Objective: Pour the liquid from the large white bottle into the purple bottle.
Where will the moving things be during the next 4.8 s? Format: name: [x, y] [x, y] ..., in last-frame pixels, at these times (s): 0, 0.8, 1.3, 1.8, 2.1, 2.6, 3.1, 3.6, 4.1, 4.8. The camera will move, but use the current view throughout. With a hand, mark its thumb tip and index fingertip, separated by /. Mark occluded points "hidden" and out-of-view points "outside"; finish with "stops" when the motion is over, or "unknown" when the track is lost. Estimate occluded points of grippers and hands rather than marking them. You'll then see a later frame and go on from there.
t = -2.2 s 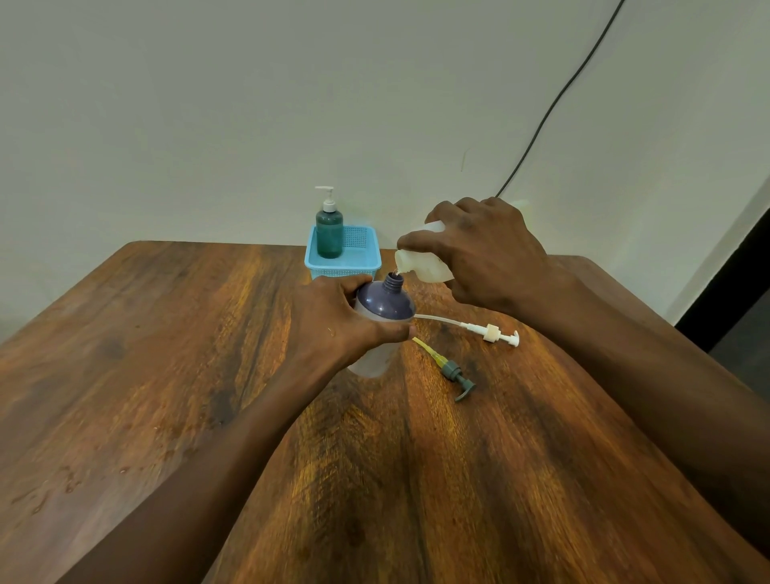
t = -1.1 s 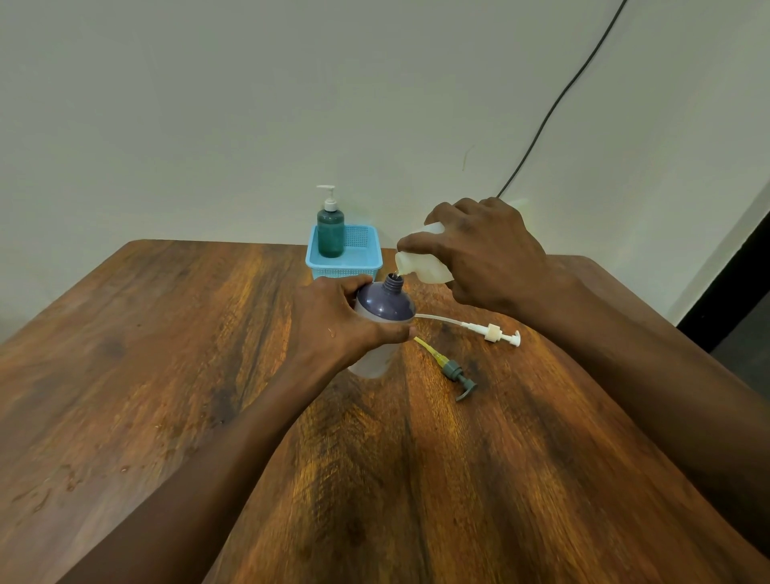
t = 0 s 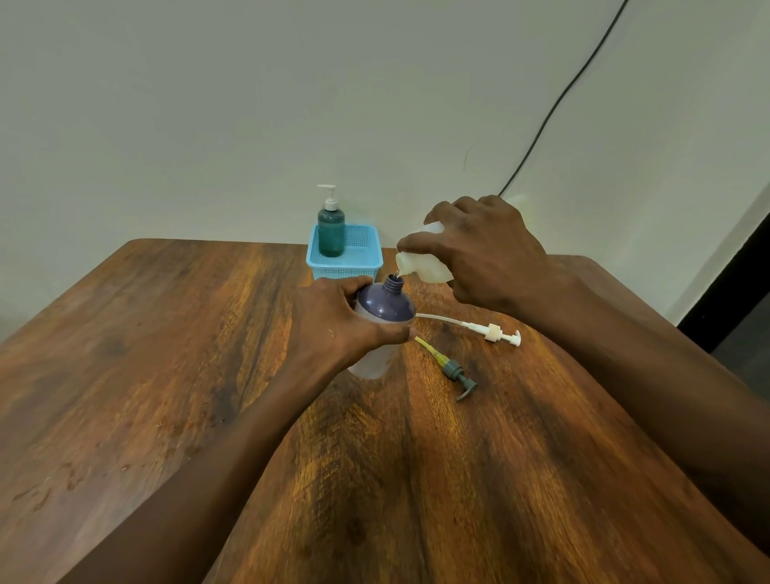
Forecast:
right hand: [447, 276]/[405, 233] [449, 277]/[405, 235] [448, 274]/[404, 238] [445, 271]/[401, 239] [445, 270]/[398, 241] [444, 269]/[399, 242] [441, 266]/[397, 243] stops

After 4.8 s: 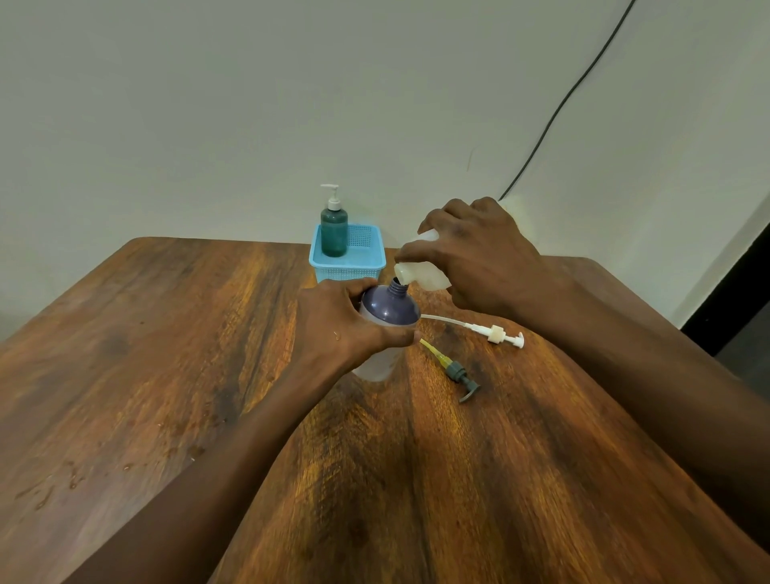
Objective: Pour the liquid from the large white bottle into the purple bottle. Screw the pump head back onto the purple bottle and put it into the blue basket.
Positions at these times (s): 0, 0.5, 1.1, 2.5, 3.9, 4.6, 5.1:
purple bottle with pale label: [383, 329] [384, 333] [386, 338] [396, 343] [353, 348] [369, 344] [372, 334]
large white bottle: [455, 252] [458, 291] [486, 319] [496, 335] stops
dark pump head with yellow tube: [456, 371] [456, 371] [456, 371] [456, 374] [431, 250] [427, 217] [385, 260]
left hand: [417, 330]/[385, 283] [415, 331]/[388, 286] [416, 338]/[387, 291] [427, 345]/[395, 299] [380, 346]/[351, 303] [400, 342]/[372, 290] [406, 327]/[378, 280]
right hand: [445, 278]/[401, 249] [426, 308]/[422, 241] [459, 313]/[494, 265] [437, 338]/[433, 317] [428, 250]/[414, 254] [428, 214]/[404, 231] [395, 260]/[383, 243]

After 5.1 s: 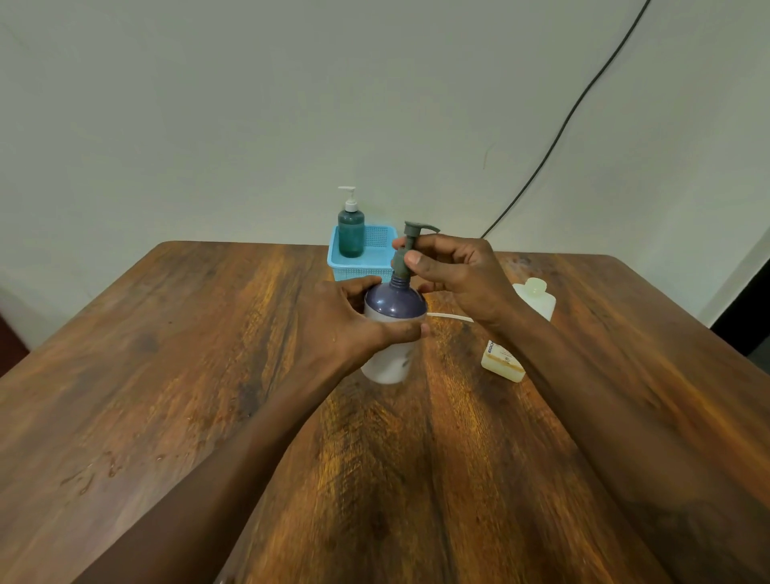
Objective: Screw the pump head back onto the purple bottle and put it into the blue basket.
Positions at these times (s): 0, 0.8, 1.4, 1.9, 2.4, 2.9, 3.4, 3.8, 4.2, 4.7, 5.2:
purple bottle with pale label: [391, 331] [390, 314] [389, 308] [394, 305] [384, 305] [382, 292] [364, 225] [353, 222] [350, 243] stops
dark pump head with yellow tube: [403, 259] [407, 251] [397, 246] [404, 243] [392, 249] [386, 240] [366, 175] [353, 178] [348, 202] [351, 211] [353, 209]
left hand: [424, 324]/[396, 278] [430, 310]/[401, 257] [421, 297]/[390, 254] [423, 297]/[395, 249] [411, 294]/[379, 250] [407, 279]/[371, 238] [386, 209]/[363, 183] [371, 207]/[348, 190] [365, 233]/[348, 219] [365, 241]/[343, 232] [376, 228]/[351, 218]
right hand: [412, 258]/[401, 243] [390, 269]/[407, 213] [387, 264]/[415, 196] [397, 252]/[393, 219] [421, 198]/[385, 209] [372, 205]/[389, 211] [358, 181]/[364, 167] [347, 187]/[353, 176] [342, 212]/[347, 202] [345, 223]/[358, 207] [363, 221]/[374, 201]

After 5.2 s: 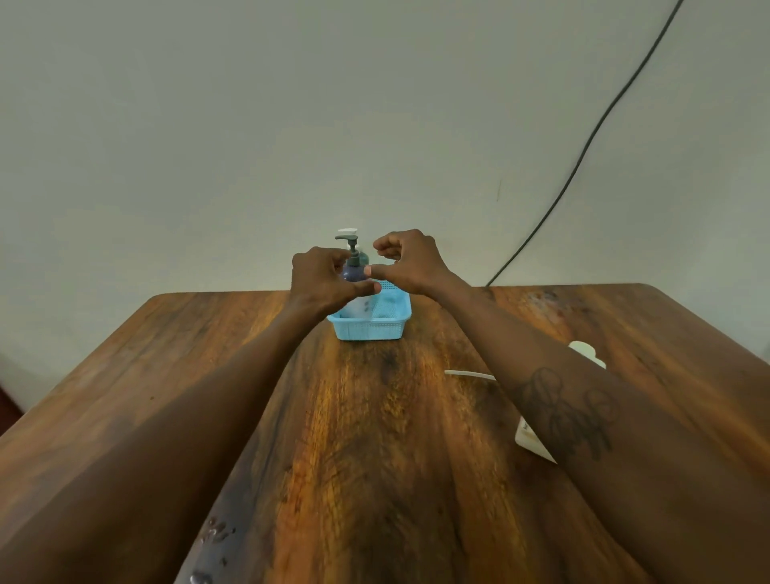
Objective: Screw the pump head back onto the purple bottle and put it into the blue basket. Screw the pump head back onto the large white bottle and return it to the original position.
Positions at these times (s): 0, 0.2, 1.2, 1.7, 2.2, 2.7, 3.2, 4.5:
large white bottle: [556, 409] [556, 409] [561, 407] [476, 371] [403, 360] [378, 365] [383, 369] [412, 356]
white pump head with long tube: [487, 377] [487, 377] [563, 398] [531, 360] [534, 277] [521, 269] [502, 235] [429, 270]
left hand: [380, 280]/[352, 268] [426, 284]/[399, 255] [576, 422]/[550, 350] [494, 376]/[462, 317] [429, 362]/[394, 306] [409, 369]/[374, 310] [413, 367]/[376, 307] [446, 343]/[408, 288]
right hand: [365, 271]/[377, 246] [404, 259]/[411, 239] [555, 387]/[572, 391] [535, 380]/[544, 355] [546, 280]/[538, 285] [526, 270]/[520, 279] [508, 236]/[505, 242] [438, 281]/[426, 250]

